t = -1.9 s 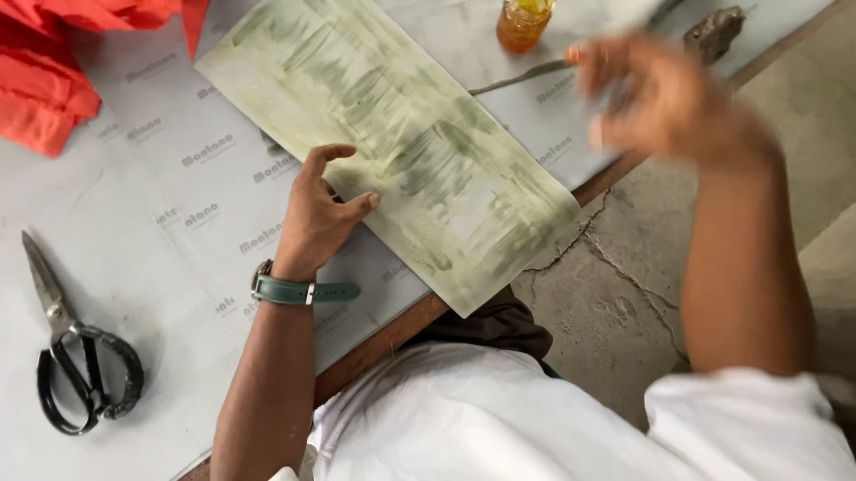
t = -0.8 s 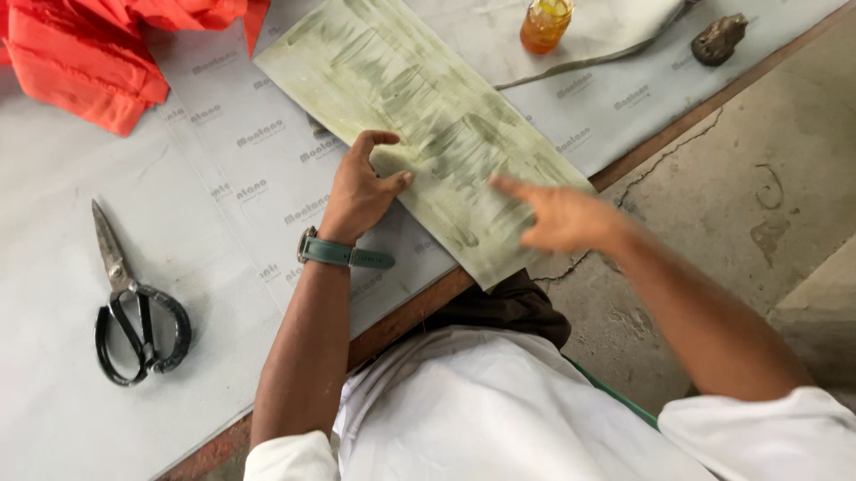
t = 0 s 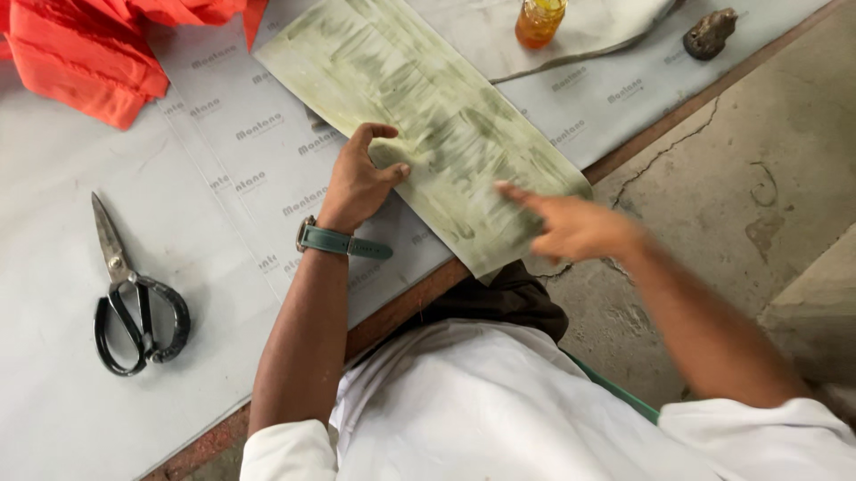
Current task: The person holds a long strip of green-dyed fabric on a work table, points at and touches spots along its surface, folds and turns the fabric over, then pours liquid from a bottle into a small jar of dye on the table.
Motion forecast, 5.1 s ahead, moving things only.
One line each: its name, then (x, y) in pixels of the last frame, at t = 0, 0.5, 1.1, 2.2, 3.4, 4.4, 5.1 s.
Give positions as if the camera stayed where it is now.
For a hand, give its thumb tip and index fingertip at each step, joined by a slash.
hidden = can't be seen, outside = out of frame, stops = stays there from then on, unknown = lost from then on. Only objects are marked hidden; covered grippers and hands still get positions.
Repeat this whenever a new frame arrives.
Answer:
left hand: (408, 168)/(392, 133) (407, 167)/(393, 133) (406, 165)/(392, 132) (402, 174)/(384, 139) (401, 165)/(385, 133) (347, 113)/(327, 76) (347, 119)/(326, 79)
right hand: (555, 258)/(500, 201) (547, 226)/(483, 190) (546, 220)/(493, 185) (532, 267)/(509, 183) (531, 126)/(554, 55) (569, 250)/(526, 183) (543, 198)/(497, 149)

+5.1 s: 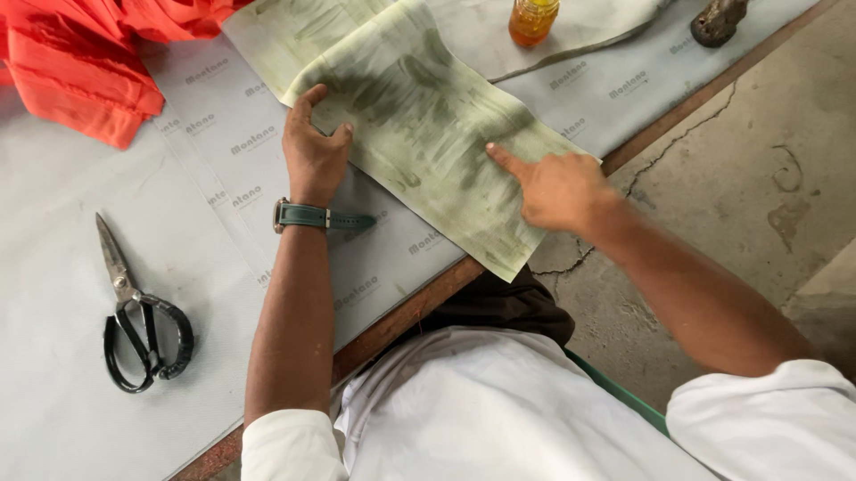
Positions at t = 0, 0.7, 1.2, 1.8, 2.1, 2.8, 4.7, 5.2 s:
green-dyed fabric strip: (412, 114) (415, 114) (419, 119) (421, 137) (427, 121) (443, 147) (493, 173) (495, 172)
left hand: (344, 126)/(321, 86) (355, 135)/(332, 81) (362, 136)/(336, 80) (342, 109)/(271, 54) (385, 139)/(298, 46) (399, 157)/(342, 93) (237, 151)/(225, 159) (258, 176)/(239, 170)
right hand: (547, 200)/(498, 149) (543, 222)/(491, 199) (533, 234)/(488, 216) (527, 240)/(580, 180) (554, 215)/(601, 167) (607, 212)/(650, 164) (668, 117)/(707, 64) (637, 137)/(669, 80)

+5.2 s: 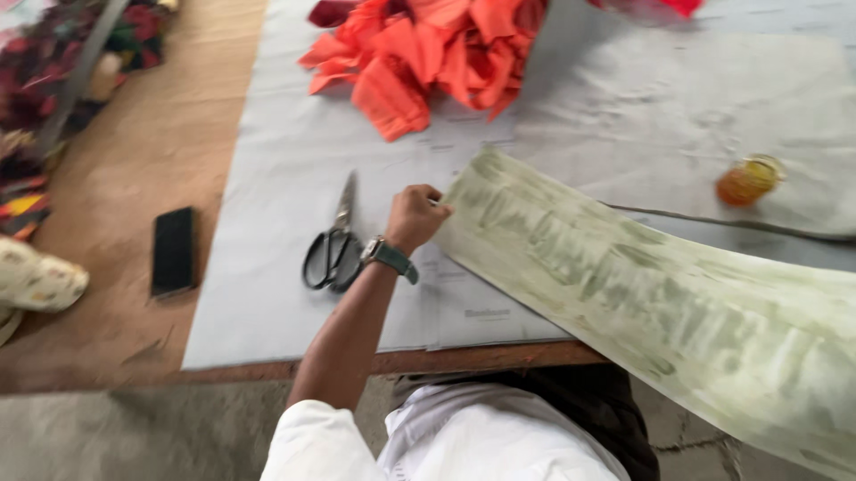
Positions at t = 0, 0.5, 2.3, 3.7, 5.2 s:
green-dyed fabric strip: (655, 294) (595, 281) hidden (411, 239) (411, 239)
grey fabric sheet: (682, 120) (682, 120) (682, 120) (619, 153) (565, 228)
left hand: (454, 204)/(442, 194) (393, 179)/(394, 184) unknown
right hand: (820, 342)/outside (751, 330)/(801, 288) outside outside (834, 291)/outside

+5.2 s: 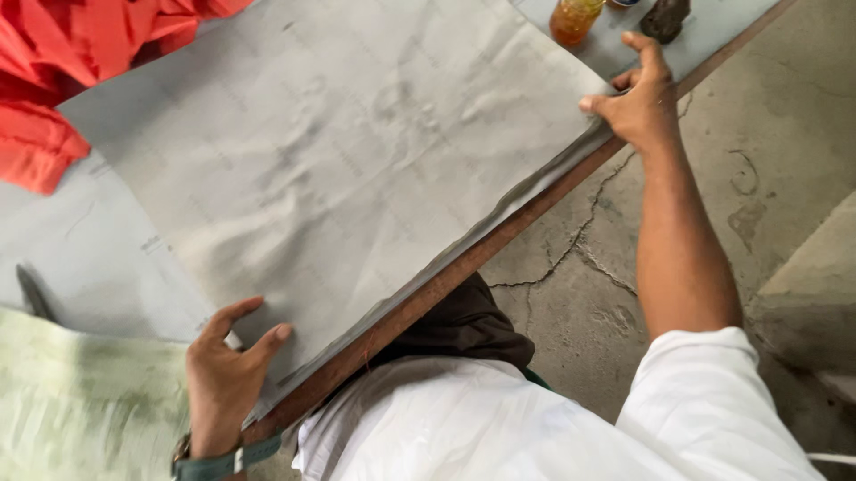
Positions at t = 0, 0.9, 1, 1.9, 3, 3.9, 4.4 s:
grey fabric sheet: (341, 167) (347, 160) (347, 158) (362, 170) stops
small glass jar of dye: (575, 17) (575, 17) (575, 17) (446, 107) stops
labelled glass bottle: outside outside outside outside hidden (400, 79) (388, 89)
small gold bottle cap: outside outside outside hidden hidden (480, 41) (508, 10)
left hand: (285, 331)/(257, 307) (281, 324)/(235, 306) (273, 325)/(230, 307) (274, 330)/(240, 305) (483, 72)/outside (387, 103)/(394, 36) (388, 143)/(379, 60)
right hand: (577, 106)/(621, 35) (600, 55)/outside (578, 44)/outside (466, 132)/(448, 51) unknown

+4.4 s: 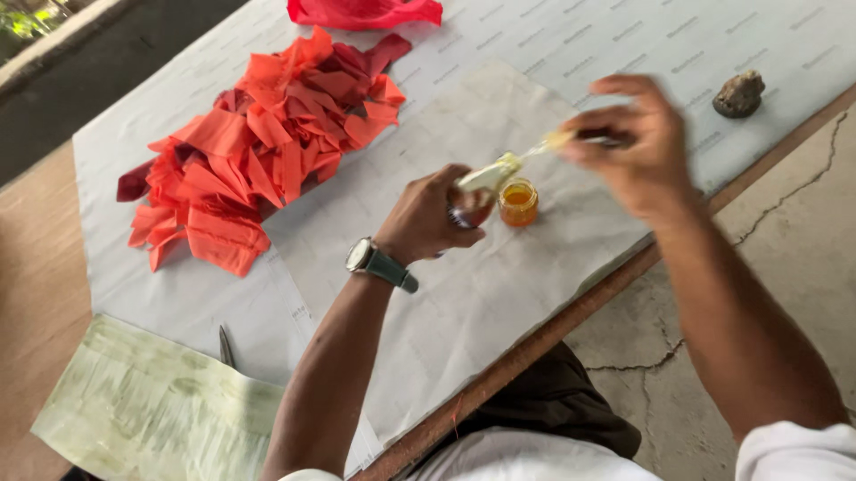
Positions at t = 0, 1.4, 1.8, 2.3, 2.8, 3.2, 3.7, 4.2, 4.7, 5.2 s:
labelled glass bottle: (475, 194) (454, 160) (454, 159) (452, 157) (453, 160) (454, 157) (453, 160) (456, 158) (457, 154) (459, 162)
small gold bottle cap: (558, 139) (587, 147) (602, 141) (579, 152) (578, 151) (577, 157) (568, 164) (572, 166) (574, 169) (570, 173)
left hand: (475, 235)/(467, 175) (466, 167)/(479, 144) (471, 158)/(477, 148) (463, 174)/(476, 155) (461, 174)/(476, 152) (471, 170)/(480, 157) (468, 171)/(479, 153) (468, 172)/(477, 157) (465, 170)/(475, 156) (479, 165)/(479, 158)
right hand: (577, 137)/(604, 79) (606, 149)/(641, 90) (616, 151)/(665, 79) (588, 159)/(637, 80) (585, 161)/(635, 82) (586, 166)/(633, 88) (580, 168)/(622, 95) (581, 177)/(626, 103) (584, 179)/(625, 109) (578, 181)/(617, 110)

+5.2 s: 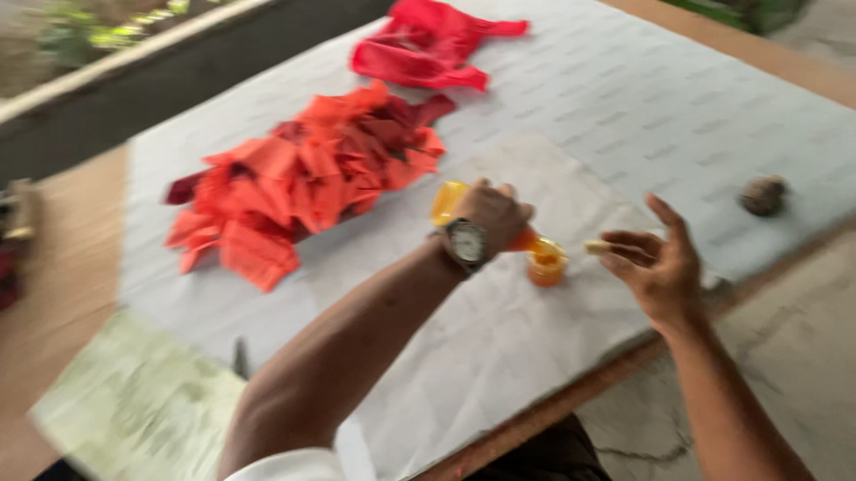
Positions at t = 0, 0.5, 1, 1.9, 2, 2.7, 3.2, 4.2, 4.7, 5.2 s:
labelled glass bottle: (491, 220) (491, 222) (487, 219) (492, 215) (490, 213) (492, 209) stops
small gold bottle cap: (597, 247) (591, 252) (595, 244) (589, 251) (588, 249) (587, 245) (588, 230) stops
left hand: (510, 226)/(511, 220) (494, 237)/(512, 220) (499, 228)/(511, 217) (497, 231)/(513, 211) (497, 230)/(512, 210) (501, 225)/(511, 208) (511, 217)/(518, 201) (504, 224)/(512, 206) (507, 219)/(516, 204) (509, 218)/(519, 201)
right hand: (605, 255)/(646, 197) (599, 261)/(643, 201) (602, 255)/(648, 193) (597, 260)/(645, 199) (597, 260)/(644, 198) (596, 254)/(642, 194) (595, 237)/(644, 177) (601, 248)/(648, 187) (598, 243)/(641, 183) (598, 242)/(640, 182)

